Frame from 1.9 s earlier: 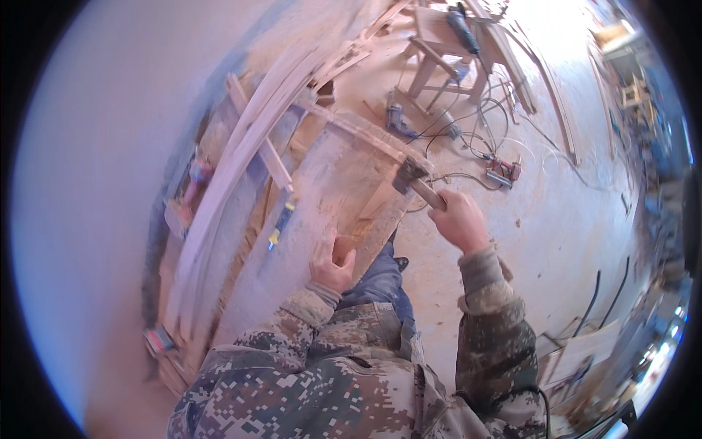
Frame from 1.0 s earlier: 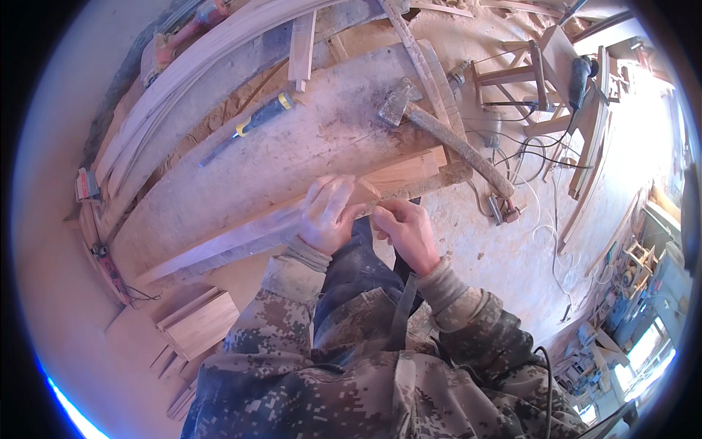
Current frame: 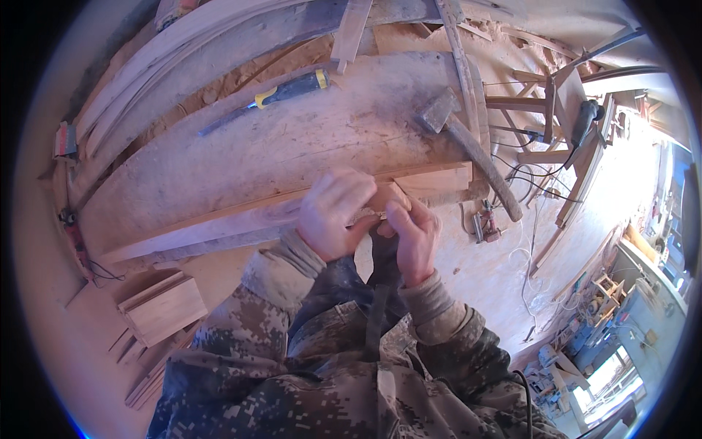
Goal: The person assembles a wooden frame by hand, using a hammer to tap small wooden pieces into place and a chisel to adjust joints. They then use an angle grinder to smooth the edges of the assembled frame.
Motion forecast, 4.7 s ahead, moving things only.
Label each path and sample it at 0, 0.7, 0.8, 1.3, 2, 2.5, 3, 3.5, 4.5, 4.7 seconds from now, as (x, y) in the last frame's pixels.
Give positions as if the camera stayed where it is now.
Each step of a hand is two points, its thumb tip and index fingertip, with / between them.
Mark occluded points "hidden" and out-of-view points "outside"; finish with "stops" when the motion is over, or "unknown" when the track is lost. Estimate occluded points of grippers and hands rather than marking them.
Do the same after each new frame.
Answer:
hatchet-style hammer with wooden handle: (468, 143) (468, 143) (468, 143) (468, 143) (468, 143) (468, 143) (468, 143) (469, 149) (438, 247) (432, 248)
long wooden plank with tenon: (291, 211) (300, 207) (300, 207) (300, 207) (292, 210) (287, 212) (303, 206) (311, 203) (299, 207) (292, 208)
small angled wooden block: (387, 198) (391, 209) (386, 209) (392, 213) (383, 194) (387, 193) (381, 194) (383, 195) (382, 193) (376, 192)
left hand: (369, 214)/(373, 184) (386, 226)/(377, 200) (386, 224)/(375, 197) (375, 206)/(375, 190) (371, 206)/(357, 172) (375, 207)/(360, 165) (377, 209)/(358, 165) (372, 212)/(347, 165) (380, 213)/(346, 165) (381, 212)/(350, 162)
right hand: (388, 205)/(387, 215) (406, 213)/(395, 200) (407, 213)/(396, 197) (400, 217)/(391, 209) (402, 200)/(394, 204) (404, 199)/(397, 203) (393, 201)/(389, 208) (485, 184)/(495, 163) (427, 261)/(440, 248) (423, 263)/(436, 250)

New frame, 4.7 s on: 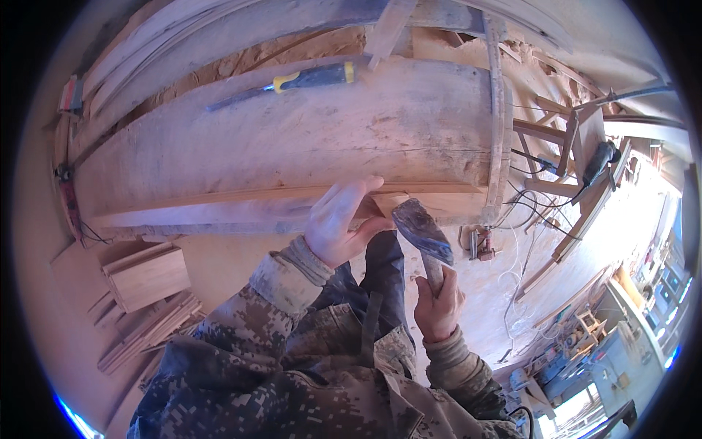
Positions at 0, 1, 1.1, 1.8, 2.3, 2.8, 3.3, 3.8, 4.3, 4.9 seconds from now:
hatchet-style hammer with wooden handle: (432, 267) (503, 179) (501, 179) (493, 181) (493, 181) (493, 181) (493, 181) (493, 181) (492, 182) (428, 271)
long wooden plank with tenon: (296, 206) (296, 206) (296, 206) (296, 206) (289, 209) (288, 206) (293, 205) (308, 208) (312, 210) (301, 209)
small angled wooden block: (388, 204) (389, 213) (391, 216) (397, 219) (400, 216) (396, 204) (399, 209) (392, 208) stops
left hand: (388, 223)/(368, 170) (381, 231)/(365, 193) (372, 227)/(377, 210) (404, 242)/(402, 219) (343, 218)/(338, 204) (376, 220)/(380, 181) (386, 222)/(388, 186) (385, 220)/(386, 187) (380, 216)/(382, 178) (380, 218)/(380, 184)
right hand: (420, 280)/(435, 269) (491, 198)/(495, 197) (491, 201)/(499, 194) (404, 244)/(404, 230) (418, 223)/(418, 218) (414, 215)/(429, 218) (424, 215)/(418, 217) (412, 219)/(409, 222) (494, 230)/(499, 217) (409, 275)/(427, 263)

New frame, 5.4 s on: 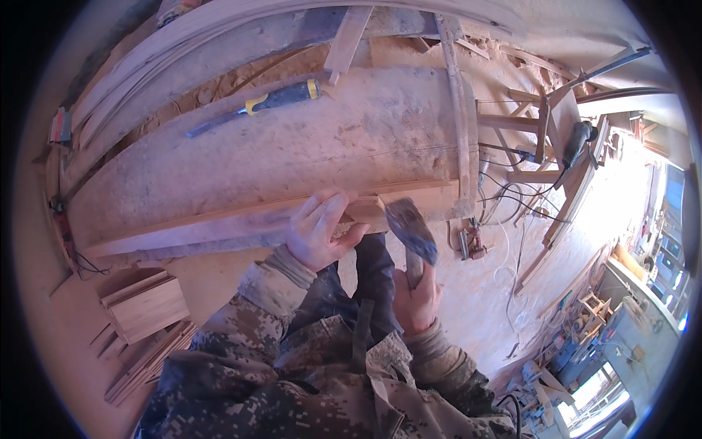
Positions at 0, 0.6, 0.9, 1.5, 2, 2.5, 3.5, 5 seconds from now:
hatchet-style hammer with wooden handle: (415, 267) (408, 256) (420, 282) (402, 263) (403, 303) (359, 301) (386, 304) (466, 158)
left hand: (359, 224)/(352, 194) (362, 223)/(352, 189) (334, 226)/(318, 191) (328, 224)/(318, 189) (354, 221)/(355, 183) (347, 218)/(351, 179) (359, 221)/(353, 177) (362, 183)/(357, 198)
right hand: (395, 266)/(410, 261) (395, 263)/(410, 253) (397, 272)/(414, 260) (384, 271)/(398, 261) (403, 271)/(411, 293) (357, 274)/(369, 298) (381, 287)/(392, 302) (444, 201)/(454, 175)

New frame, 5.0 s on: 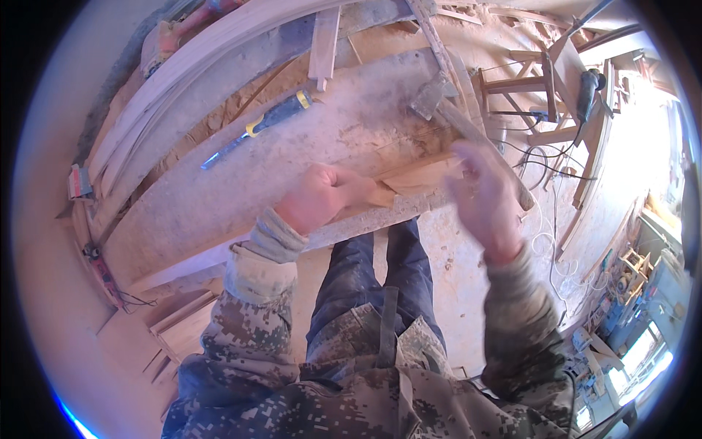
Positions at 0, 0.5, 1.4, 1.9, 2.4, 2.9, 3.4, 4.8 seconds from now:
hatchet-style hammer with wooden handle: (466, 132) (466, 132) (466, 132) (466, 132) (466, 132) (466, 132) (466, 132) (429, 248)
small angled wooden block: (377, 195) (381, 203) (382, 219) (377, 197) (381, 195) (381, 195) (379, 198) (374, 199)
left hand: (368, 180)/(368, 194) (348, 177)/(346, 166) (375, 230)/(382, 222) (365, 213)/(352, 188) (368, 213)/(349, 181) (379, 210)/(357, 180) (375, 211)/(358, 183) (373, 213)/(357, 182)
right hand: (454, 182)/(458, 154) (385, 217)/(373, 212) (395, 208)/(382, 210) (394, 204)/(389, 200) (398, 200)/(396, 203) (397, 199)/(396, 208) (391, 199)/(385, 215) (418, 257)/(429, 244)

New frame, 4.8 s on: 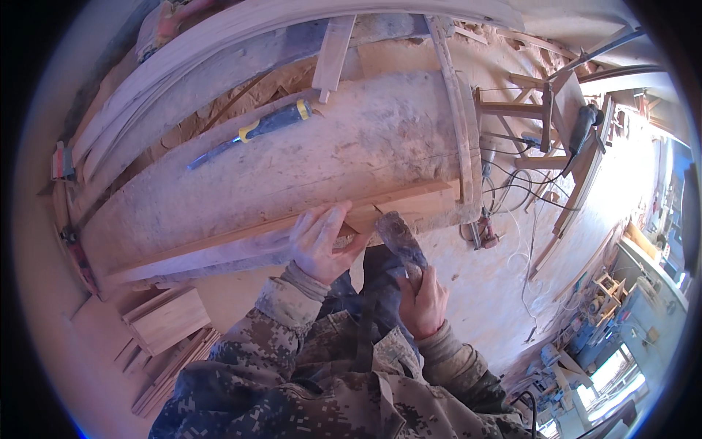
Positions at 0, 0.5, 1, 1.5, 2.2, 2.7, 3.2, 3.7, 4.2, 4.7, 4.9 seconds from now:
hatchet-style hammer with wooden handle: (414, 272) (410, 262) (415, 263) (412, 263) (448, 268) (451, 282) (448, 285) (446, 265) (410, 254) (410, 258) (401, 246)
long wooden plank with tenon: (285, 235) (277, 238) (272, 244) (272, 243) (284, 241) (286, 240) (286, 240) (283, 236) (281, 239) (273, 239) (278, 245)
small angled wooden block: (363, 218) (361, 221) (362, 221) (361, 222) (370, 223) (370, 237) (368, 241) (372, 218) (364, 218) (360, 218) (357, 220)
left hand: (361, 232)/(350, 203) (364, 234)/(350, 203) (366, 230)/(343, 197) (364, 233)/(350, 205) (368, 236)/(340, 216) (368, 249)/(345, 214) (374, 252)/(349, 216) (368, 234)/(357, 204) (367, 231)/(358, 198) (369, 230)/(355, 189) (369, 230)/(357, 190)
right hand: (401, 277)/(412, 266) (404, 270)/(413, 261) (408, 269)/(418, 260) (403, 271)/(415, 258) (429, 274)/(440, 268) (432, 286)/(442, 277) (432, 287)/(441, 278) (429, 269)/(443, 256) (401, 265)/(415, 254) (395, 259)/(406, 252) (394, 259)/(408, 247)

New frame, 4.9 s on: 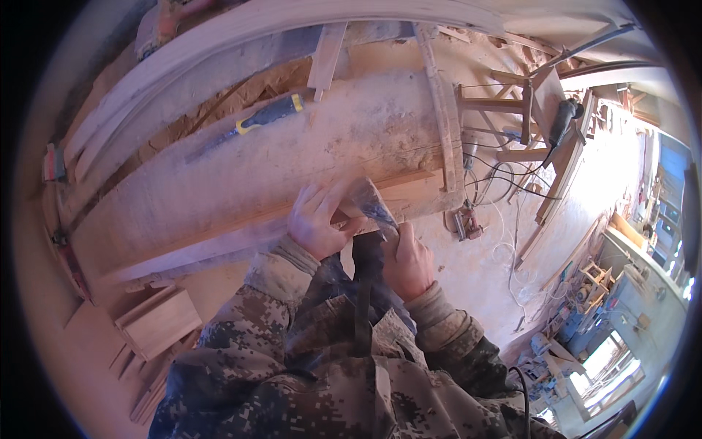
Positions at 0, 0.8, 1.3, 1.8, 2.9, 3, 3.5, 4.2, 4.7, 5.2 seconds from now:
hatchet-style hammer with wooden handle: (389, 233) (433, 152) (448, 164) stops
long wooden plank with tenon: (276, 233) (283, 219) (284, 221) (310, 216) (322, 212) (322, 211) (313, 196) (325, 214) (324, 219) (322, 212)
small angled wooden block: (349, 209) (340, 197) (328, 206) hidden hidden hidden hidden hidden hidden hidden
left hand: (360, 218)/(349, 180) (342, 212)/(330, 169) (334, 219)/(319, 173) (352, 223)/(343, 192) (352, 212)/(342, 177) (351, 210)/(341, 176) (343, 205)/(334, 168) (345, 217)/(355, 190) (347, 194)/(347, 194) (348, 214)/(342, 171)
right hand: (383, 245)/(397, 234) (435, 170)/(443, 154) (365, 234)/(362, 222) (343, 245)/(343, 230) (323, 260)/(326, 250) (322, 262)/(324, 252) (322, 271)/(323, 263) (320, 269)/(322, 260) (312, 243)/(319, 228) (311, 235)/(314, 223)

